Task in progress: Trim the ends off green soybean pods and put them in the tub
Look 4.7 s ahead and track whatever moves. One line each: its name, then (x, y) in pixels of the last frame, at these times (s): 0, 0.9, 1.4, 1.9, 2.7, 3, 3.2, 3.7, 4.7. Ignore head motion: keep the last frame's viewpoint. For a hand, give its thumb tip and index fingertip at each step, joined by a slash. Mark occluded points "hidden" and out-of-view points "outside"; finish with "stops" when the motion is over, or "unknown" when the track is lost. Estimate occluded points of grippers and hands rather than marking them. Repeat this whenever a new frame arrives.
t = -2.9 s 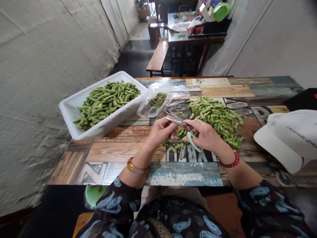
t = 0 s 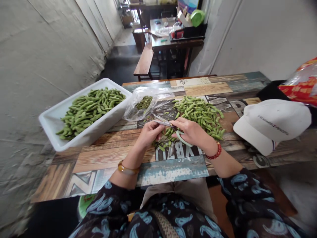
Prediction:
scissors with pale green handles: (173, 127) (191, 138) (183, 142) (175, 143) (189, 140) (188, 143) (188, 143) (186, 143) (180, 142)
handful of green soybean pods: (160, 128) (168, 129) (169, 137) (162, 139) (156, 132) (162, 134) (166, 136) (158, 134) (158, 136)
left hand: (167, 124)/(166, 127) (171, 128)/(168, 126) (177, 139)/(176, 140) (170, 142)/(170, 140) (160, 131)/(161, 132) (172, 142)/(173, 139) (168, 137)/(167, 139) (162, 134)/(165, 129) (163, 137)/(165, 135)
right hand: (173, 134)/(169, 125) (186, 146)/(188, 133) (179, 149)/(179, 136) (170, 153)/(171, 138) (186, 147)/(187, 135) (185, 150)/(185, 137) (186, 150)/(186, 137) (183, 151)/(184, 137) (176, 149)/(176, 137)

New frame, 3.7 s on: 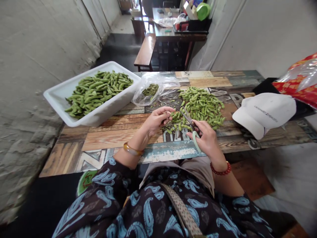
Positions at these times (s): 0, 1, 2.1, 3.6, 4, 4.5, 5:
scissors with pale green handles: (192, 125) (187, 124) (182, 127) (182, 125) (193, 122) stops
handful of green soybean pods: (168, 116) (168, 116) (168, 119) (168, 119) (160, 120) (169, 127) hidden
left hand: (172, 114)/(174, 111) (175, 116)/(174, 116) (176, 122)/(173, 124) (178, 121)/(176, 122) (168, 110)/(167, 114) (167, 131)/(169, 132) (169, 122)/(170, 124)
right hand: (189, 132)/(190, 121) (183, 130)/(183, 120) (178, 135)/(178, 124) (178, 134)/(178, 121) (189, 128)/(190, 118) (191, 130)/(192, 119) (191, 129)/(192, 120)

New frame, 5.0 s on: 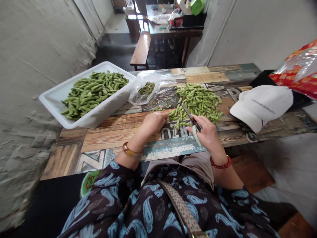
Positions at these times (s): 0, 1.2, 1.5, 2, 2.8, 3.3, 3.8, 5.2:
scissors with pale green handles: (192, 120) (183, 124) (181, 123) (181, 121) (179, 121) stops
left hand: (166, 120)/(168, 121) (174, 119)/(170, 119) (169, 116)/(164, 119) (174, 121)/(172, 117) (175, 120)/(176, 121) (174, 120)/(174, 122) (175, 120)/(174, 122) (169, 111)/(166, 113)
right hand: (189, 126)/(189, 116) (179, 131)/(179, 119) (177, 132)/(176, 119) (178, 131)/(178, 117) (177, 132)/(176, 118) (175, 133)/(174, 119) (177, 133)/(176, 120) (175, 129)/(175, 116)

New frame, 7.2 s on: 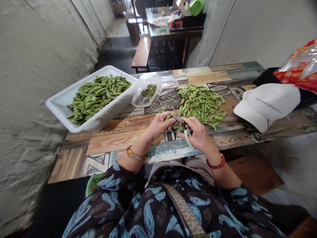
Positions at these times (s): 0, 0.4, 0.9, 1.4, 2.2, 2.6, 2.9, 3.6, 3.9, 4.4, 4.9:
scissors with pale green handles: (182, 123) (182, 123) (182, 125) (189, 122) (181, 122) (182, 125) (197, 120) (193, 122) (191, 124) (184, 125) (183, 125)
left hand: (179, 119)/(178, 122) (179, 120)/(179, 121) (179, 121)/(178, 122) (172, 114)/(169, 114) (176, 117)/(171, 118) (172, 113)/(168, 115) (177, 117)/(176, 118) (181, 124)/(180, 125) (176, 116)/(175, 118) (180, 122)/(179, 122) (181, 123)/(180, 123)
right hand: (180, 132)/(179, 118) (179, 134)/(178, 119) (180, 134)/(179, 121) (183, 130)/(186, 117) (176, 131)/(178, 118) (179, 133)/(179, 121) (191, 126)/(193, 115) (188, 128)/(189, 117) (185, 132)/(186, 118) (180, 135)/(180, 121) (178, 136)/(179, 120)

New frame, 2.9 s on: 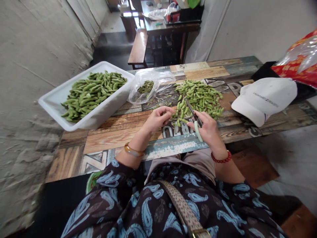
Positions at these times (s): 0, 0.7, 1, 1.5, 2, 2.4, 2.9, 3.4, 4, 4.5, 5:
scissors with pale green handles: (194, 116) (191, 118) (188, 120) (181, 122) (180, 121) (181, 122) (183, 120) (180, 120) (180, 120) (195, 117) (205, 113)
handful of green soybean pods: (166, 116) (168, 115) (169, 115) (167, 116) (166, 116) (167, 116) (163, 114) (164, 119) (164, 117) (153, 115) (98, 77)
left hand: (174, 114)/(173, 115) (178, 120)/(178, 122) (173, 112)/(172, 115) (177, 118)/(177, 118) (178, 119)/(177, 119) (177, 120)/(176, 120) (170, 111)/(168, 110) (173, 114)/(169, 115) (173, 114)/(167, 114) (159, 105)/(156, 110) (109, 74)/(103, 75)
right hand: (188, 122)/(190, 111) (186, 124)/(187, 113) (182, 128)/(184, 114) (178, 132)/(177, 117) (176, 132)/(176, 117) (178, 132)/(177, 118) (178, 131)/(180, 115) (174, 128)/(176, 113) (177, 127)/(177, 113) (188, 124)/(194, 112) (199, 118)/(203, 108)

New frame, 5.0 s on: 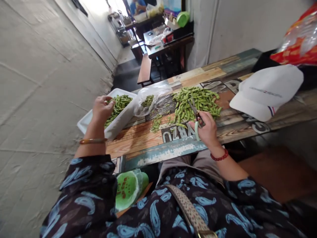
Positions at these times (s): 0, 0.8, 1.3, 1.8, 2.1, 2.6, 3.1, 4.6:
scissors with pale green handles: (197, 116) (195, 121) (176, 120) (168, 117) (170, 118) (175, 114) (172, 116) (172, 118)
green soybean pod: hidden (176, 121) (163, 119) (155, 118) (158, 118) (157, 114) (158, 116) (158, 117)
left hand: (117, 98)/(113, 100) (179, 124)/(175, 122) (167, 118)/(170, 118) (164, 117)/(166, 117) (166, 118)/(167, 119) (161, 115)/(161, 115) (163, 115)/(162, 115) (164, 118)/(162, 119)
right hand: (191, 121)/(194, 112) (192, 128)/(193, 116) (175, 130)/(172, 116) (169, 126)/(163, 114) (171, 127)/(165, 114) (174, 122)/(170, 110) (172, 125)/(167, 112) (172, 126)/(167, 116)

